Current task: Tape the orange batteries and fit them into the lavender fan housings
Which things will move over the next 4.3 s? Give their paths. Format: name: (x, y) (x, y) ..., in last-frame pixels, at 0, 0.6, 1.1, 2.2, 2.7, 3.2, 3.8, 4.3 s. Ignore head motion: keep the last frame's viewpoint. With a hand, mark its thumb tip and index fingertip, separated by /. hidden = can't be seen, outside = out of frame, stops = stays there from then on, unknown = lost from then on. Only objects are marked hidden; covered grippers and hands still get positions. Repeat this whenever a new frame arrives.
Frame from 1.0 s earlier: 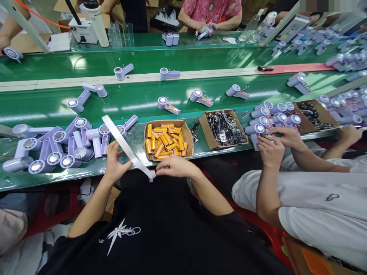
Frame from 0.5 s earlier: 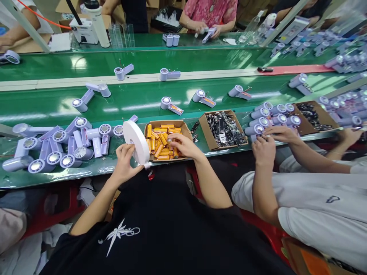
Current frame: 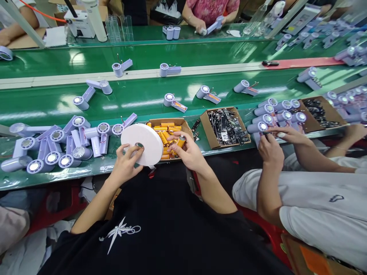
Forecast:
white tape roll: (142, 144) (151, 154) (152, 156) (169, 161) (160, 142) stops
orange battery: (179, 144) (167, 140) (172, 143) (282, 92) (229, 144) (225, 131) (159, 100) (158, 104)
lavender fan housing: (124, 125) (124, 125) (124, 125) hidden (125, 124) (135, 117) (151, 108) (154, 109)
left hand: (140, 161)/(144, 150) (139, 165)/(154, 159) (136, 169)/(154, 161) (154, 168)/(168, 166) (126, 129)/(120, 123) (132, 111)/(133, 113) (153, 100)/(153, 101) (157, 99)/(157, 101)
right hand: (171, 145)/(172, 133) (169, 143)/(162, 129) (169, 145)/(166, 135) (259, 97)/(257, 88) (227, 146)/(237, 145) (220, 137)/(230, 133) (162, 106)/(161, 97) (160, 112)/(158, 106)

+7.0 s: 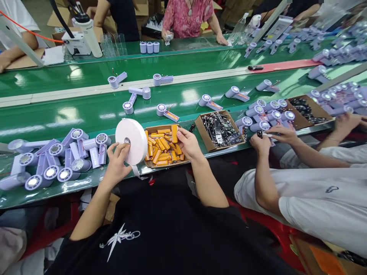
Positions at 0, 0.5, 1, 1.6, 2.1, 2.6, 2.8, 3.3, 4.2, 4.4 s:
white tape roll: (131, 141) (143, 150) (146, 152) (156, 158) (150, 143) (154, 143) stops
orange battery: (174, 134) (169, 138) (168, 136) (185, 135) (200, 125) (192, 147) (182, 155) hidden hidden hidden
left hand: (130, 160)/(132, 145) (130, 163)/(145, 154) (136, 165)/(150, 157) (145, 169)/(158, 160) (143, 159)/(154, 147) (150, 164)/(157, 149) (166, 167)/(171, 153) (174, 166)/(178, 164) (178, 158)/(177, 159) (187, 159)/(186, 160)
right hand: (175, 132)/(170, 129) (167, 143)/(165, 133) (166, 143)/(165, 133) (181, 138)/(185, 133) (203, 122)/(201, 119) (185, 151)/(184, 147) (173, 158)/(172, 154) (168, 165)/(165, 162) (168, 166)/(168, 152) (171, 164)/(170, 160)

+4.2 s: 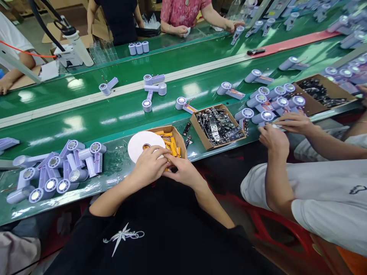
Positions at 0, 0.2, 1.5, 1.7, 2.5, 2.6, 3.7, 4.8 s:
white tape roll: (146, 147) (146, 147) (146, 147) (146, 147) (146, 147) (146, 147) (123, 150) (148, 165)
orange battery: hidden hidden (168, 135) (161, 115) hidden hidden (188, 110) (188, 110)
lavender fan housing: (148, 102) (148, 102) (151, 120) (151, 120) (155, 118) (155, 119) (183, 108) (183, 108)
left hand: (170, 163)/(170, 163) (178, 163)/(178, 164) (149, 122)/(150, 121) (151, 118)/(152, 117) (156, 115)/(157, 114) (156, 114)/(157, 114) (128, 167)/(123, 153) (134, 177)/(147, 168)
right hand: (162, 171)/(160, 156) (165, 168)/(163, 164) (164, 135)/(164, 127) (159, 118)/(158, 110) (156, 126)/(157, 120) (156, 125)/(157, 120) unknown

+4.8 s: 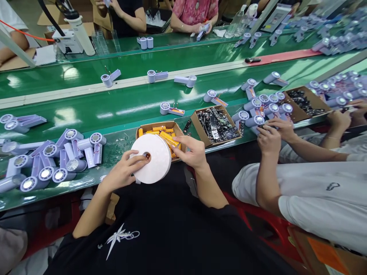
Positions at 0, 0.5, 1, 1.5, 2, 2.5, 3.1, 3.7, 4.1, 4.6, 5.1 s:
white tape roll: (151, 158) (146, 147) (146, 141) (156, 144) stops
orange battery: (170, 141) (170, 144) (198, 128) (220, 116) (214, 127) (270, 99) (220, 154) (74, 138) (141, 105) (147, 112) (147, 105)
lavender fan housing: (186, 80) (186, 80) (186, 80) (186, 80) (186, 80) (222, 54) (141, 103) (126, 111) (132, 113) (141, 111) (145, 113)
left hand: (135, 169)/(150, 160) (129, 157)/(148, 153) (129, 152)/(154, 148) (145, 162)/(159, 150) (180, 103)/(179, 102) (185, 73)/(185, 64) (138, 112)/(139, 112) (142, 117)/(145, 117) (147, 111)/(148, 112) (153, 111)/(150, 110) (157, 110)/(153, 110)

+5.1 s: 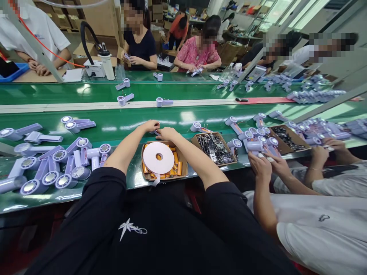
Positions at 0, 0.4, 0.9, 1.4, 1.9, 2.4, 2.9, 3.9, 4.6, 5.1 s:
white tape roll: (158, 157) (158, 157) (155, 154) (133, 138) (144, 144) (149, 148) (148, 152) (152, 154) (157, 158) (157, 158)
orange battery: (168, 125) (182, 117) stops
orange battery: hidden hidden hidden hidden hidden hidden (180, 150) (175, 147) (166, 165) (168, 167)
lavender fan housing: (157, 131) (180, 121) stops
left hand: (163, 130)/(158, 129) (154, 142)/(156, 137) (146, 170)/(158, 156) (136, 160)/(133, 141) (143, 163)/(144, 147) (145, 166)/(148, 150) (142, 166)/(149, 154) (142, 167)/(155, 158) (158, 165)/(162, 157) (161, 169)/(165, 170)
right hand: (157, 138)/(158, 134) (183, 149)/(178, 150) (171, 165)/(173, 163) (154, 186)/(157, 190) (172, 152)/(171, 152) (167, 154)/(168, 153) (181, 148)/(176, 143) (170, 148)/(170, 142) (161, 170)/(160, 164) (160, 172)/(156, 164)

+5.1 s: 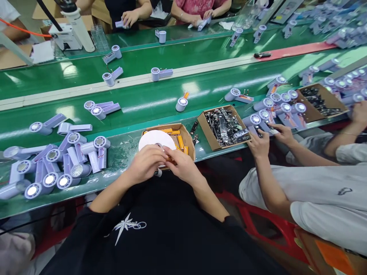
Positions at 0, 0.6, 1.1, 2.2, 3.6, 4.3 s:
orange battery: (172, 157) (175, 159) (171, 160) (172, 159) (154, 113) hidden
lavender fan housing: (102, 150) (102, 150) (115, 142) (120, 142) (146, 115) (146, 108)
left hand: (164, 163)/(168, 163) (108, 159)/(105, 158) (119, 145)/(117, 146) (119, 148)/(120, 146) (146, 110)/(146, 110) (149, 106)/(148, 109)
right hand: (164, 162)/(158, 155) (171, 166)/(170, 158) (168, 165)/(166, 156) (169, 163)/(168, 154) (152, 115)/(151, 106) (146, 120)/(149, 118)

